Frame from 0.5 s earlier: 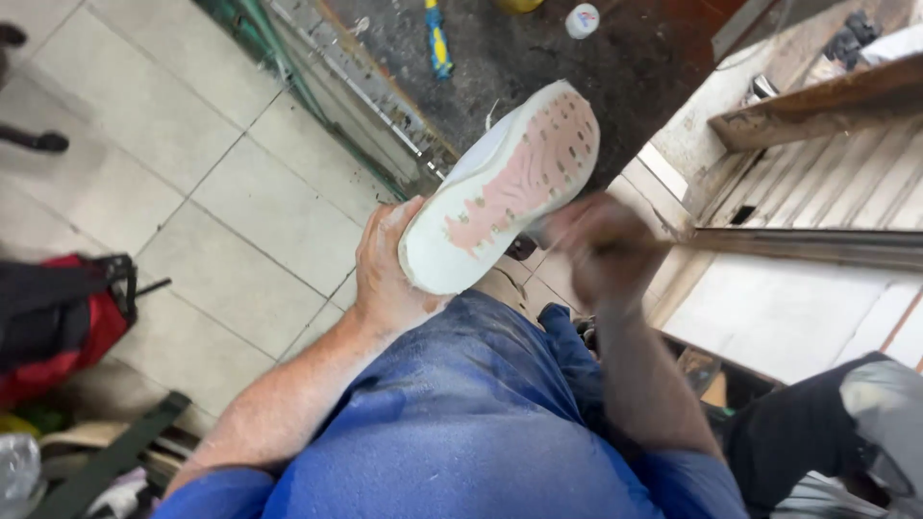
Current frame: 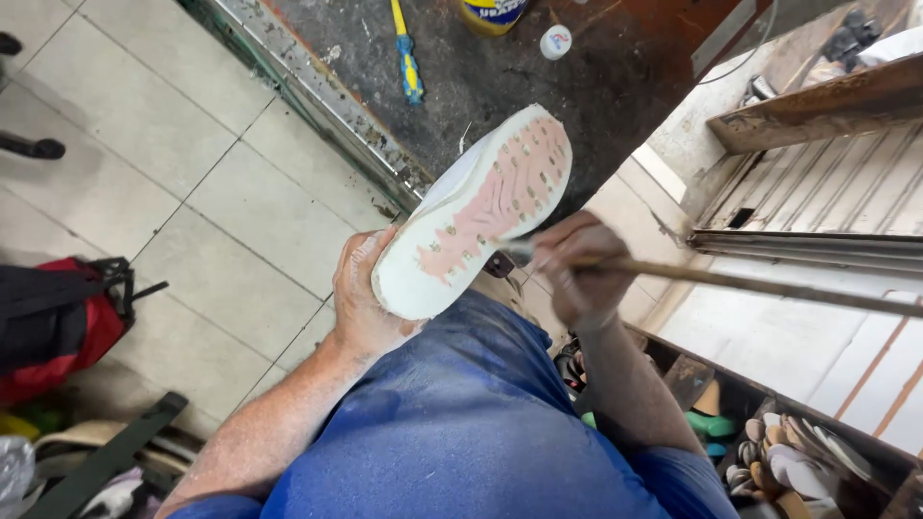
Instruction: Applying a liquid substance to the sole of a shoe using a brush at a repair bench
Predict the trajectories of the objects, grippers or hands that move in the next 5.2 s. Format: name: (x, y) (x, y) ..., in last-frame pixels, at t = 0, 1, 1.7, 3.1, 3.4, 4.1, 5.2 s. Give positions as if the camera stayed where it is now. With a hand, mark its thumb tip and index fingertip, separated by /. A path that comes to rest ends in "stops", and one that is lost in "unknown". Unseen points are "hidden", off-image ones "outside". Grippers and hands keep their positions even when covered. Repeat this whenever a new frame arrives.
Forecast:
white sneaker with pink sole: (473, 213) (482, 220) (489, 255) (487, 249) (491, 265) (489, 226) (491, 227)
long wooden-handled brush: (707, 277) (662, 179) outside outside outside (790, 78) (768, 216)
left hand: (441, 312)/(391, 229) (464, 330)/(404, 238) (498, 334)/(418, 279) (498, 336)/(418, 273) (492, 356)/(409, 279) (489, 338)/(411, 265) (478, 353)/(411, 266)
right hand: (533, 246)/(553, 268) (605, 160)/(613, 188) outside outside unknown

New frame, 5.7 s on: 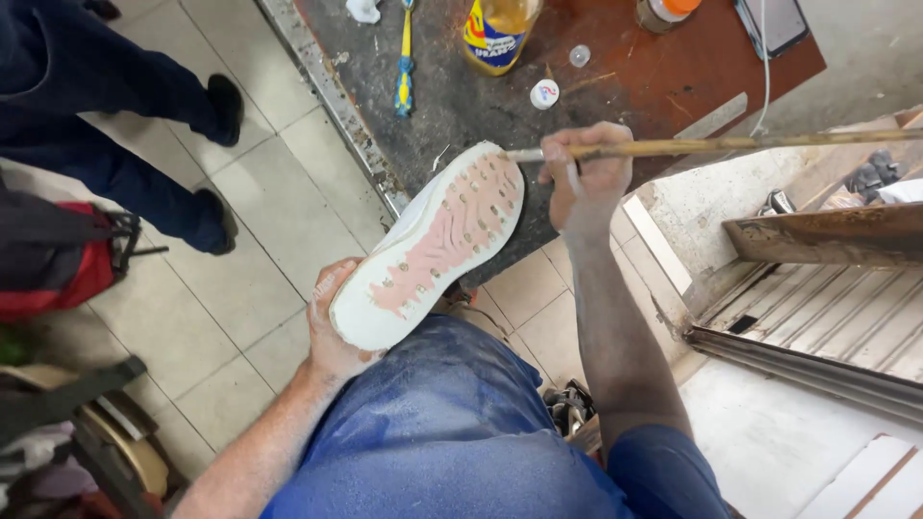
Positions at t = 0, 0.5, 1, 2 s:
long wooden-handled brush: (714, 144) (717, 160) (648, 292) hidden
left hand: (388, 363)/(348, 267) (391, 366)/(348, 266) (389, 360)/(346, 263) (392, 334)/(354, 259)
right hand: (550, 145)/(581, 143) (567, 161)/(593, 155) (510, 286)/(541, 277) (497, 236)/(507, 259)

